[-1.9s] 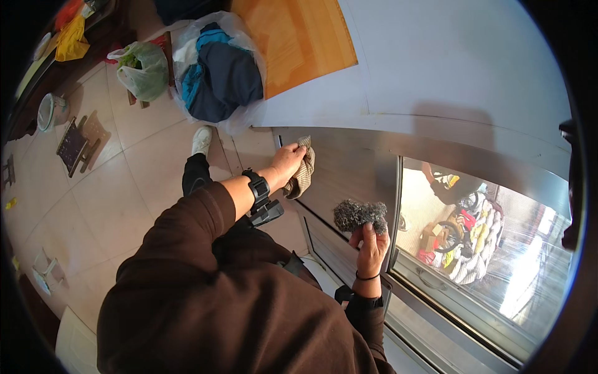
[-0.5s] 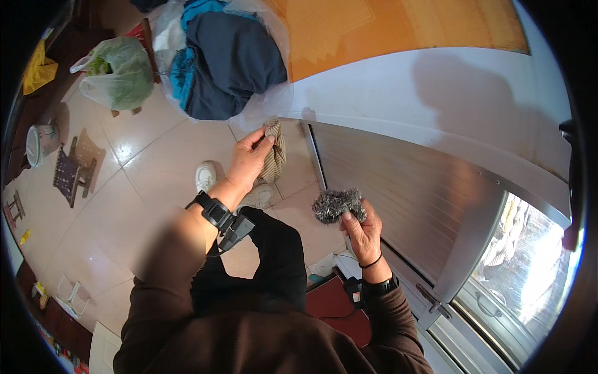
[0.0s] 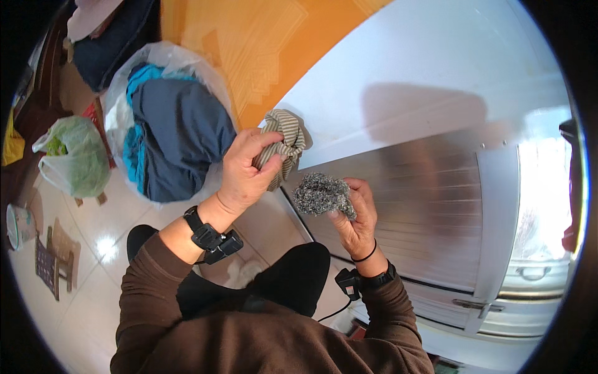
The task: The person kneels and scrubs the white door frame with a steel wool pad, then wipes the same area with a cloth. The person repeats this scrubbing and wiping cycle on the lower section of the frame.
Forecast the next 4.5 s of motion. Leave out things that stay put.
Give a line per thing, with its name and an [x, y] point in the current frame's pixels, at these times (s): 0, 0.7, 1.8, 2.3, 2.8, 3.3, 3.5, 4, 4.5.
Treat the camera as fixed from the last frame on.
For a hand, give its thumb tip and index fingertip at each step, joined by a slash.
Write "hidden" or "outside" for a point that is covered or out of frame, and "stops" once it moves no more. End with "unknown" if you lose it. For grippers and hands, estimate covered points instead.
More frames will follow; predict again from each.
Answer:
steel wool pad: [323, 195] [329, 192] [310, 193] [321, 184] [301, 127] [314, 129] [322, 116] [324, 113] [285, 116]
striped beige cloth: [284, 140] [368, 66] [283, 234] [306, 235] [318, 214] [315, 241] [313, 245] [312, 245] [315, 250]
left hand: [278, 156]/[277, 137] [353, 88]/[370, 66] [296, 186]/[293, 166] [298, 210]/[312, 180] [290, 142]/[302, 125] [300, 137]/[311, 128] [306, 131]/[315, 121] [307, 127]/[317, 116] [280, 124]/[286, 112]
right hand: [327, 210]/[333, 187] [332, 204]/[340, 185] [324, 192]/[312, 168] [310, 191]/[316, 172] [317, 197]/[324, 191] [330, 222]/[332, 220] [331, 228]/[332, 225] [335, 228]/[333, 225] [336, 236]/[342, 230]

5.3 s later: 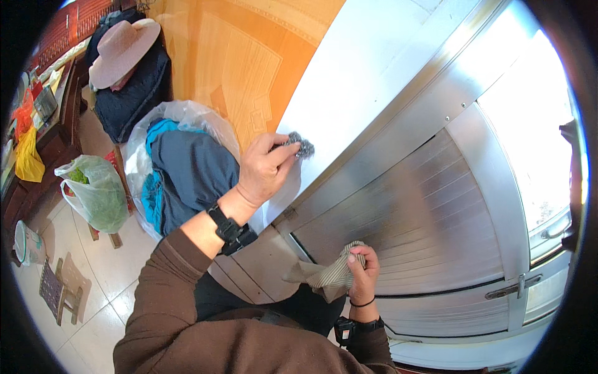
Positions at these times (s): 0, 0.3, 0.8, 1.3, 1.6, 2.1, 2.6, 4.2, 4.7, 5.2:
steel wool pad: [298, 146] [308, 112] [293, 127] [282, 133] [285, 125] [325, 58] [341, 31] [331, 121] [333, 117] [388, 40]
left hand: [296, 150]/[303, 139] [296, 127]/[300, 114] [286, 138]/[287, 128] [280, 138]/[280, 128] [279, 133]/[280, 124] [312, 74]/[318, 60] [328, 48]/[331, 35] [328, 129]/[340, 118] [329, 130]/[336, 119] [381, 48]/[395, 40]
right hand: [348, 259]/[353, 253] [349, 259]/[353, 252] [354, 255]/[362, 237] [351, 257]/[360, 239] [352, 256]/[361, 238] [350, 255]/[358, 242] [357, 257]/[362, 249] [346, 254]/[352, 244] stops

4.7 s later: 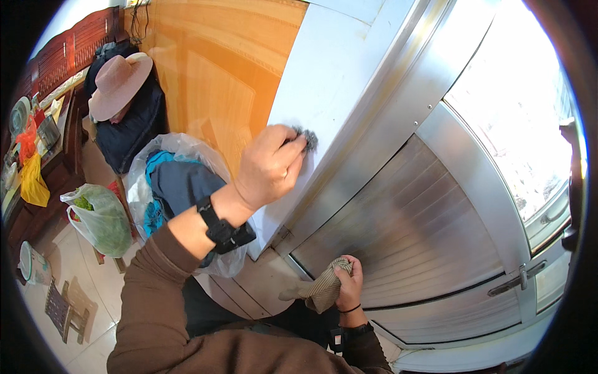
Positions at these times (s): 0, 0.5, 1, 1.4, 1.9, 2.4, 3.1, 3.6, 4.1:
steel wool pad: [303, 139] [336, 60] [338, 57] [321, 82] [301, 125] [316, 131] [294, 180] [294, 174] [273, 208]
striped beige cloth: [321, 288] [322, 286] [321, 285] [321, 286] [319, 286] [319, 289] [324, 295] [326, 301] [319, 306]
left hand: [300, 152]/[305, 141] [332, 69]/[343, 59] [334, 64]/[346, 55] [313, 97]/[324, 87] [297, 137]/[304, 127] [313, 145]/[327, 134] [293, 189]/[300, 182] [288, 186]/[290, 176] [275, 214]/[273, 206]
right hand: [337, 268]/[343, 257] [335, 267]/[341, 258] [333, 265]/[339, 256] [332, 266]/[338, 258] [328, 268]/[334, 259] [330, 271]/[337, 262] [344, 274]/[348, 268] [353, 279]/[357, 274] [345, 288]/[346, 288]

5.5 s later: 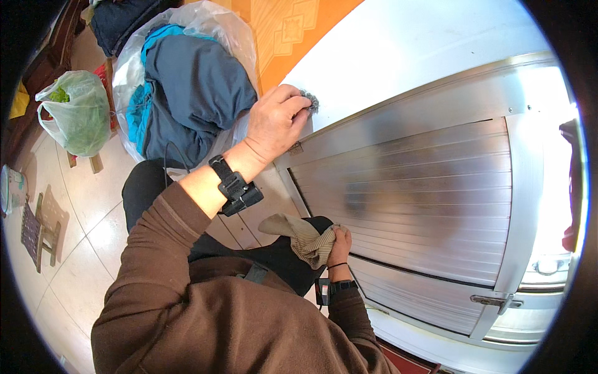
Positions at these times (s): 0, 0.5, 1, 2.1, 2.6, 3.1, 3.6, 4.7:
steel wool pad: [307, 102] [323, 96] [311, 106] [334, 51] [315, 65] [351, 66] [363, 75] [349, 64]
left hand: [310, 107]/[313, 98] [314, 110]/[319, 103] [307, 115]/[310, 109] [323, 68]/[325, 57] [317, 69]/[321, 59] [345, 80]/[353, 70] [351, 90]/[358, 81] [337, 82]/[345, 69]

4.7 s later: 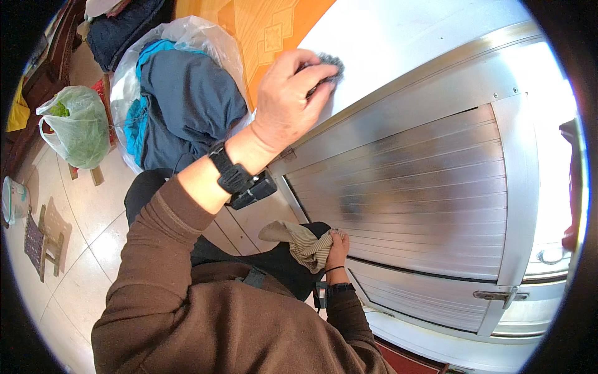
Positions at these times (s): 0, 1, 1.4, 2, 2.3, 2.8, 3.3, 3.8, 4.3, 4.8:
steel wool pad: [330, 67] [270, 95] [273, 122] [301, 113] [269, 140] [267, 140] [258, 137] hidden hidden hidden
clear plastic bag of blue clothes: [180, 98] [180, 98] [180, 98] [180, 98] [180, 98] [180, 98] [180, 98] [171, 100] [159, 101] [167, 105]
left hand: [320, 87]/[326, 73] [274, 102]/[270, 94] [277, 128]/[275, 122] [297, 126]/[298, 117] [269, 145]/[267, 141] [268, 145]/[265, 140] [260, 142]/[256, 137] [229, 113]/[222, 110] [201, 81]/[192, 76] [224, 154]/[221, 147]
right hand: [333, 232]/[337, 228] [336, 232]/[336, 230] [335, 231]/[336, 229] [334, 231]/[335, 229] [335, 231]/[335, 229] [336, 231]/[336, 230] [337, 232]/[337, 232] [338, 238]/[339, 234] [343, 246]/[345, 241] [339, 239]/[341, 234]

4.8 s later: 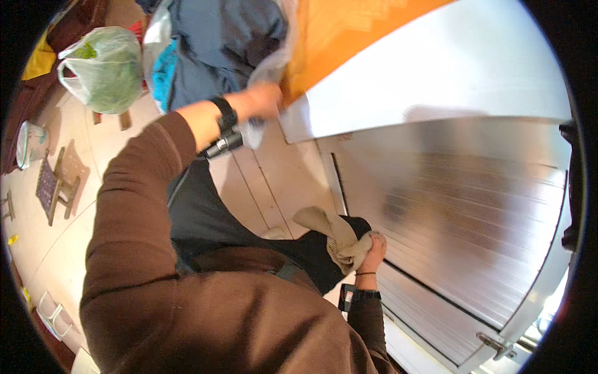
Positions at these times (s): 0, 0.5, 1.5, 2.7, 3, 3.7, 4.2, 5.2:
steel wool pad: hidden hidden hidden [297, 124] [308, 126] [288, 122] [285, 122] [319, 136]
striped beige cloth: [338, 237] [337, 240] [338, 247] [337, 243] [341, 246] [338, 262] [337, 263] [336, 247]
clear plastic bag of blue clothes: [217, 51] [218, 39] [210, 53] [200, 47] stops
cardboard box: [255, 103] [251, 107] [198, 117] [202, 82] stops
left hand: [273, 117]/[270, 109] [236, 94]/[248, 80] [229, 116]/[230, 110] [297, 118]/[295, 117] [312, 133]/[304, 124] [286, 124]/[285, 119] [284, 127]/[282, 124] [314, 144]/[315, 138]
right hand: [372, 236]/[375, 231] [375, 238]/[377, 234] [377, 247]/[378, 241] [374, 238]/[377, 233] [376, 244]/[378, 240] [374, 264]/[375, 262] [376, 267]/[375, 265] [375, 246]/[376, 242]

